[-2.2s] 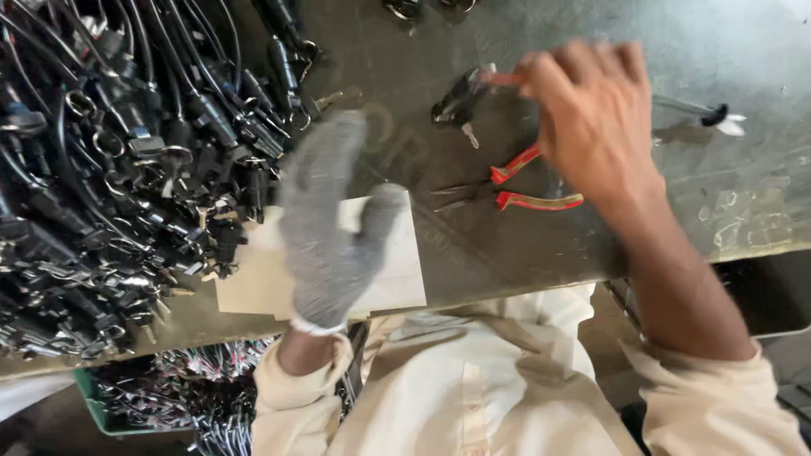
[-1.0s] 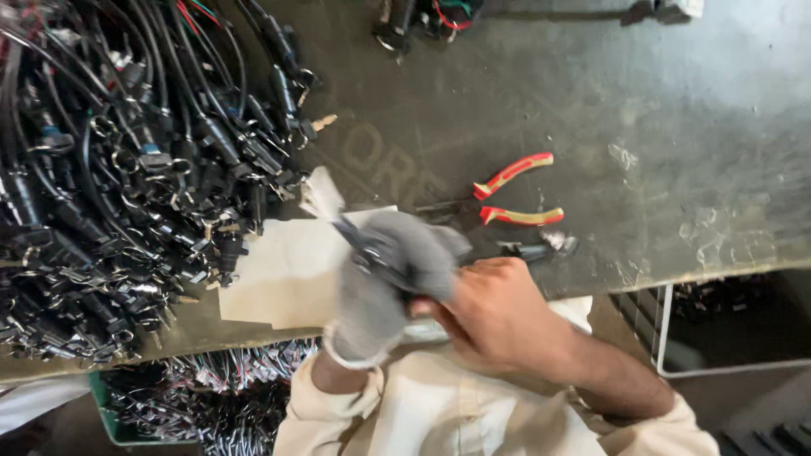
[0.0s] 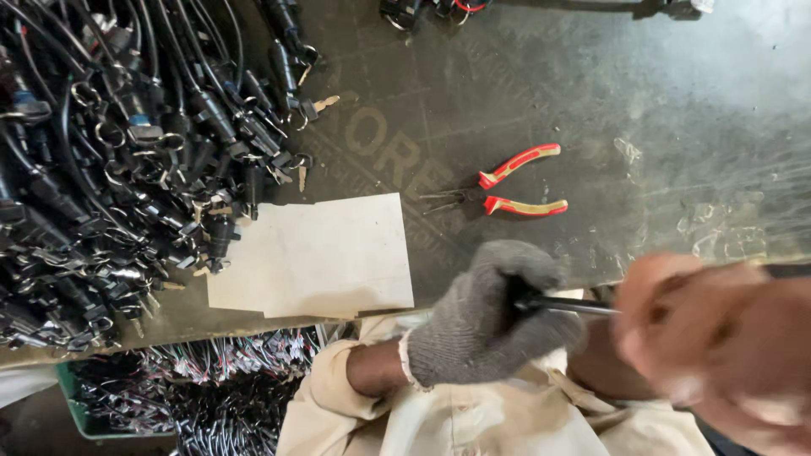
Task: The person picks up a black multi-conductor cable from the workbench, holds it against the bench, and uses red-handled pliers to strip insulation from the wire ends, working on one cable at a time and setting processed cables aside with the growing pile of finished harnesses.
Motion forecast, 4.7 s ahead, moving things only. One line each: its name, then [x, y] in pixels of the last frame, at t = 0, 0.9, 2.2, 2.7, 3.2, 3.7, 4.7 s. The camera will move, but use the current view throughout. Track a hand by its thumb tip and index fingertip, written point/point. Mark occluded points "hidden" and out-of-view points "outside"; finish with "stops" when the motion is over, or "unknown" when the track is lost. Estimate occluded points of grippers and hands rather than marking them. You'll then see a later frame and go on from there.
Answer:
red-handled pliers: [494, 191] [494, 191] [494, 191] [494, 191] [494, 191] [575, 197] [498, 251]
black cable with key switch: [570, 305] [407, 246] [358, 209] [343, 323] [404, 116] [541, 139] [522, 148]
left hand: [578, 343]/[554, 284] [490, 246]/[473, 212] [492, 266]/[491, 234] [486, 315]/[497, 282] [444, 228]/[458, 190] [459, 257]/[473, 231] [469, 270]/[436, 207]
right hand: outside/[776, 391] [514, 259]/[508, 222] [495, 261]/[486, 257] [486, 336]/[459, 323] [472, 280]/[491, 195] [553, 211]/[543, 203] [480, 250]/[491, 224]

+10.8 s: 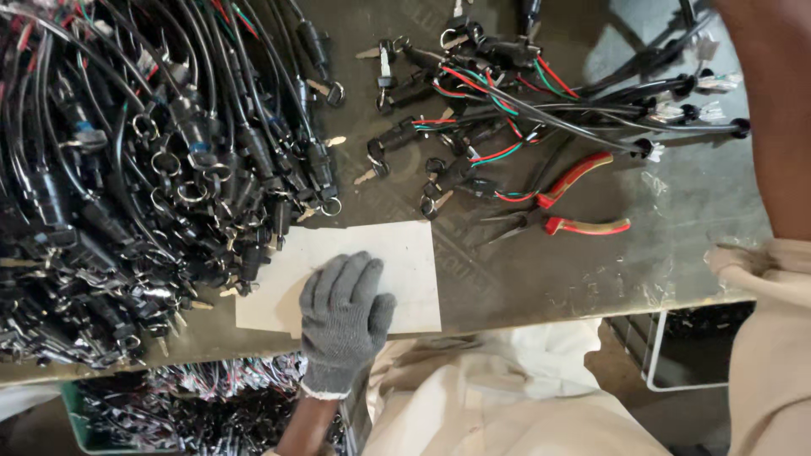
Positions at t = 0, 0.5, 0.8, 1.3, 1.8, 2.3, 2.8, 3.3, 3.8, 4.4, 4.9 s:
black cable with key switch: hidden hidden hidden hidden hidden [558, 211] [486, 316] [401, 251] [395, 237] [501, 234] [601, 278]
bunch of black key-switch cables: [539, 108] [539, 108] [539, 108] [555, 100] [578, 115] stops
left hand: [390, 292]/[378, 261] [390, 289]/[378, 260] [389, 288]/[377, 260] [477, 259]/[484, 214] [502, 203]/[478, 126] [511, 311]/[514, 265] [441, 344]/[504, 266] [327, 234]/[385, 247] [349, 223]/[406, 238] [495, 244]/[513, 249] [551, 321]/[562, 314]

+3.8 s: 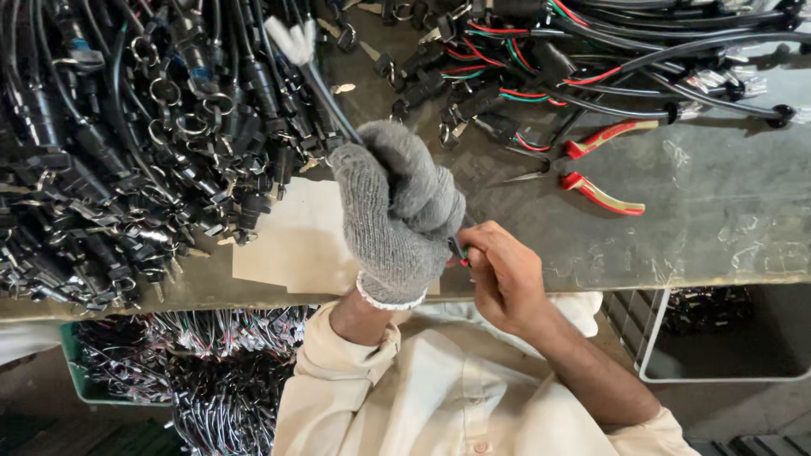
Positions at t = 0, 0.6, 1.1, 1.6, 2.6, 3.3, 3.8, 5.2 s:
red-handled pliers: [574, 166] [574, 166] [574, 166] [574, 166] [574, 166] [574, 166] [574, 166] [574, 188]
black cable with key switch: [399, 187] [511, 188] [612, 235] [484, 107] [364, 253] [350, 217] [404, 180] [514, 120]
left hand: [354, 160]/[411, 185] [503, 197]/[521, 206] [554, 281]/[566, 277] [460, 192]/[489, 165] [509, 255]/[496, 236] [504, 250]/[489, 226] [508, 248]/[499, 191] [468, 222]/[479, 203]
right hand: [473, 247]/[464, 240] [585, 230]/[548, 191] outside/[725, 152] [513, 206]/[494, 148] [515, 247]/[513, 208] [497, 248]/[502, 208] [509, 234]/[504, 216] [545, 210]/[591, 166]

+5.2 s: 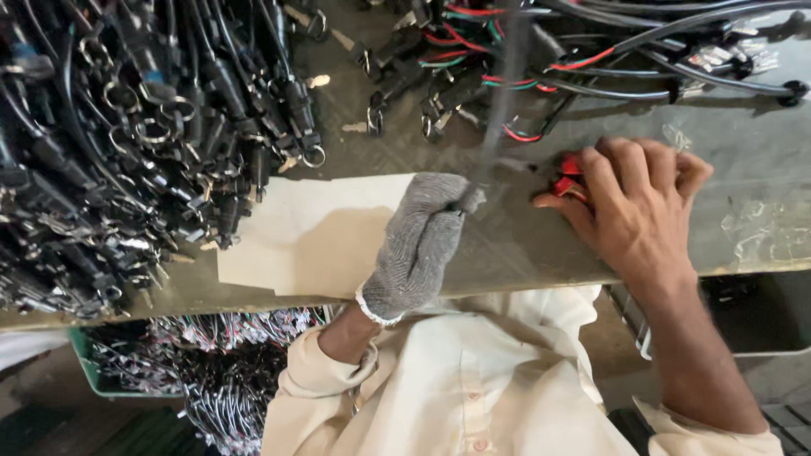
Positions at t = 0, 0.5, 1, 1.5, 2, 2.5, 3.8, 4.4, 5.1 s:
red-handled pliers: [568, 177] [550, 219] [536, 221] [527, 236] [517, 251] [535, 253] [570, 179] stops
black cable with key switch: [501, 108] [612, 184] [585, 170] [582, 126] [598, 133] [620, 229] hidden hidden hidden
black cable with key switch: hidden hidden hidden hidden hidden hidden [593, 192] [447, 271] [664, 350]
left hand: [455, 219]/[466, 198] [487, 262]/[502, 207] [505, 272]/[501, 187] [492, 255]/[481, 198] [474, 250]/[487, 202] [488, 290]/[516, 219] [528, 310]/[525, 270] [369, 237]/[404, 216] [606, 368]/[612, 355]
right hand: [539, 199]/[586, 150] [530, 229]/[531, 200] [498, 217]/[530, 203] [515, 239]/[532, 217] [493, 257]/[518, 230] [495, 242]/[522, 216] [593, 221]/[578, 204] [465, 297]/[478, 281] outside

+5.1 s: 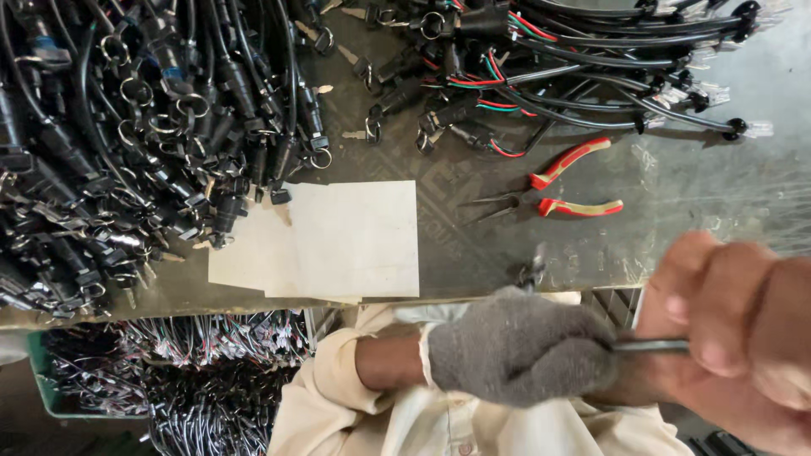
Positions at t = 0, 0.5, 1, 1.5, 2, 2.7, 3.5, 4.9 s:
black cable with key switch: [634, 345] [468, 128] [353, 229] [361, 186] [366, 177] [427, 115] [463, 86] [476, 93]
left hand: [583, 363]/[588, 352] [450, 216]/[469, 193] [468, 258]/[454, 228] [477, 250]/[473, 210] [492, 263]/[508, 218] [489, 252]/[495, 216] [450, 208]/[456, 200] [452, 212]/[456, 203]
right hand: [805, 394]/[765, 390] [479, 242]/[458, 214] [492, 248]/[492, 213] [495, 254]/[486, 215] [495, 258]/[472, 242] [492, 243]/[494, 218] [537, 434]/[540, 402] unknown

